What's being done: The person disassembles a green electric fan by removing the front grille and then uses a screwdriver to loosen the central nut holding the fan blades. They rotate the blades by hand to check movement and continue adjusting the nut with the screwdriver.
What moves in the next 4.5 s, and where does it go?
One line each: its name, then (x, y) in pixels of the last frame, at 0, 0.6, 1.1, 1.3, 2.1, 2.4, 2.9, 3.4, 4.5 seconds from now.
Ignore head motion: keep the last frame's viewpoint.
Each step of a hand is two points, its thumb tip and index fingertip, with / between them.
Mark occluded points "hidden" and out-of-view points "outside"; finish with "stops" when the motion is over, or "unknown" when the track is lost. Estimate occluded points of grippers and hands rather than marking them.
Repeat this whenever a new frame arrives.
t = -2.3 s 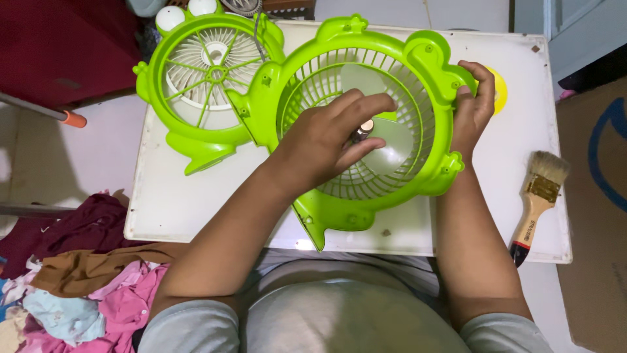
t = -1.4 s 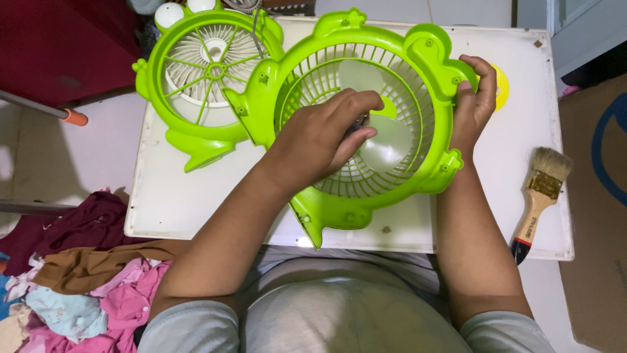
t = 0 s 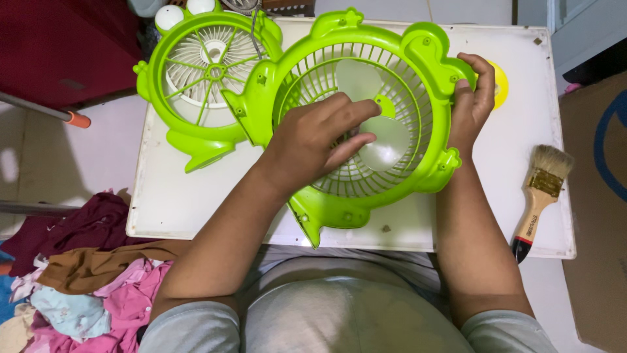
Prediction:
left hand: (370, 137)/(377, 108) (366, 134)/(375, 102) (361, 135)/(374, 101) (367, 138)/(372, 101) (366, 142)/(379, 101) (356, 136)/(384, 105) (358, 130)/(388, 95) (369, 142)/(378, 103) (367, 140)/(375, 102)

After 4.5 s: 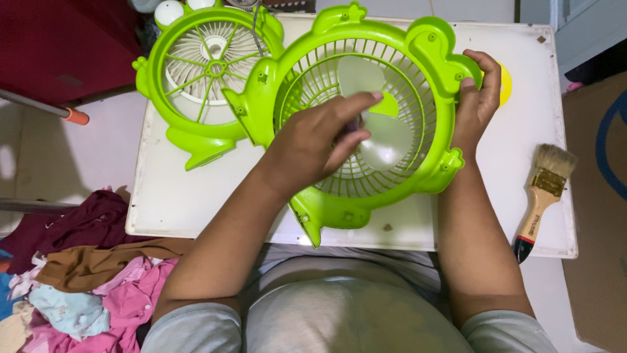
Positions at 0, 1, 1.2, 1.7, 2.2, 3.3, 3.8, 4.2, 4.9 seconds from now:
clear-handled tester screwdriver: (356, 124) (350, 132) (349, 126) (356, 129) (353, 124) (352, 127) (349, 135) (353, 130) (351, 135)
left hand: (368, 139)/(377, 100) (365, 139)/(374, 105) (358, 136)/(369, 98) (361, 133)/(378, 101) (350, 129)/(371, 98) (345, 130)/(373, 98) (365, 139)/(370, 111) (350, 135)/(375, 100) (352, 141)/(368, 115)

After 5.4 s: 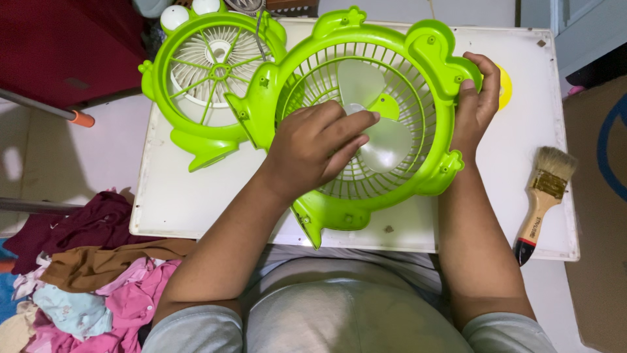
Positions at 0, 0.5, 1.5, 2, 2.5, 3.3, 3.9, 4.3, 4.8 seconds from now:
green frog-shaped fan housing with clear blades: (354, 119) (353, 120) (353, 120) (353, 120) (353, 120) (353, 120) (352, 120) (357, 118) (373, 116)
clear-handled tester screwdriver: (352, 136) (352, 136) (345, 132) (349, 137) (347, 136) (349, 132) (339, 125) (314, 108) (248, 95)
left hand: (364, 140)/(373, 117) (354, 133)/(376, 104) (362, 138)/(363, 108) (356, 143)/(361, 118) (358, 140)/(365, 116) (350, 137)/(363, 109) (353, 132)/(351, 104) (309, 91)/(297, 62) (219, 55)/(221, 40)
right hand: (466, 83)/(467, 59) (464, 83)/(465, 58) (465, 83)/(465, 60) (465, 83)/(465, 61) (464, 82)/(464, 59) (464, 84)/(465, 61) (464, 79)/(462, 60) (468, 76)/(462, 59) (564, 108)/(558, 94)

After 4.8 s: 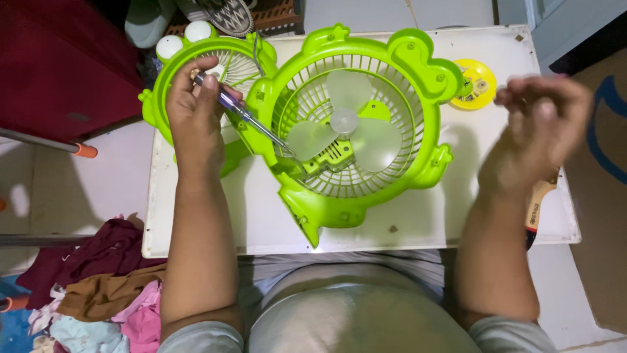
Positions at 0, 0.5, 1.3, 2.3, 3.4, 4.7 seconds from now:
clear-handled tester screwdriver: (242, 112) (246, 126) (282, 206) (302, 278) (340, 101) (339, 122)
left hand: (211, 77)/(213, 62) (222, 89)/(226, 74) (282, 172)/(293, 151) (309, 255)/(323, 225) (356, 106)/(354, 74) (355, 122)/(358, 95)
right hand: (543, 102)/(537, 89) (541, 299)/(520, 230) (513, 339)/(497, 240) (470, 161)/(495, 135) (502, 114)/(493, 107) (477, 132)/(468, 126)

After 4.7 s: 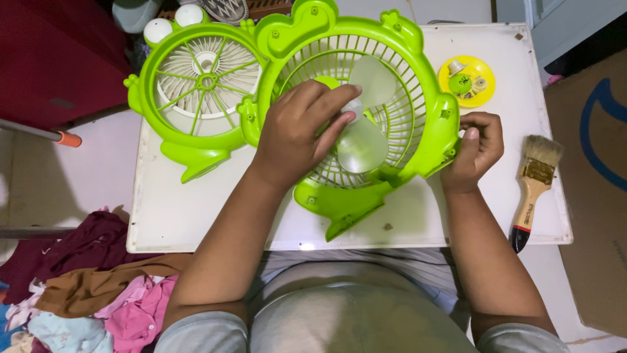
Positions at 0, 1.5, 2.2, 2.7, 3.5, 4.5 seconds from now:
left hand: (352, 116)/(356, 87) (333, 120)/(357, 89) (327, 128)/(360, 90) (348, 121)/(342, 94) (347, 123)/(359, 93) (349, 127)/(354, 105)
right hand: (472, 128)/(463, 123) (487, 143)/(457, 126) (485, 144)/(455, 123) (480, 141)/(455, 124) (475, 137)/(456, 124) (473, 137)/(456, 124)

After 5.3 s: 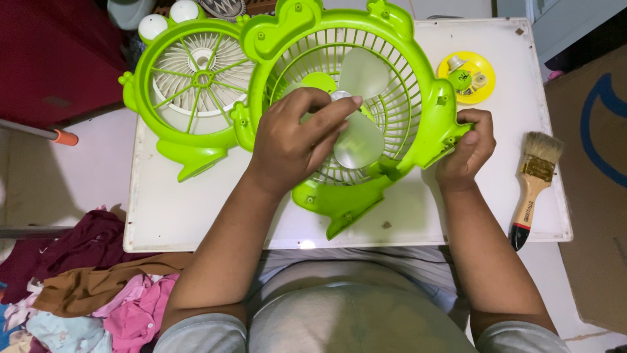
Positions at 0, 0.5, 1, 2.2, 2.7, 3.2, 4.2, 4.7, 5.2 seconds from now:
left hand: (342, 124)/(357, 98) (329, 121)/(357, 85) (340, 122)/(350, 89) (342, 120)/(347, 89) (325, 118)/(347, 82) (344, 124)/(341, 100) (343, 125)/(345, 105) (333, 124)/(349, 92) (338, 123)/(347, 96)

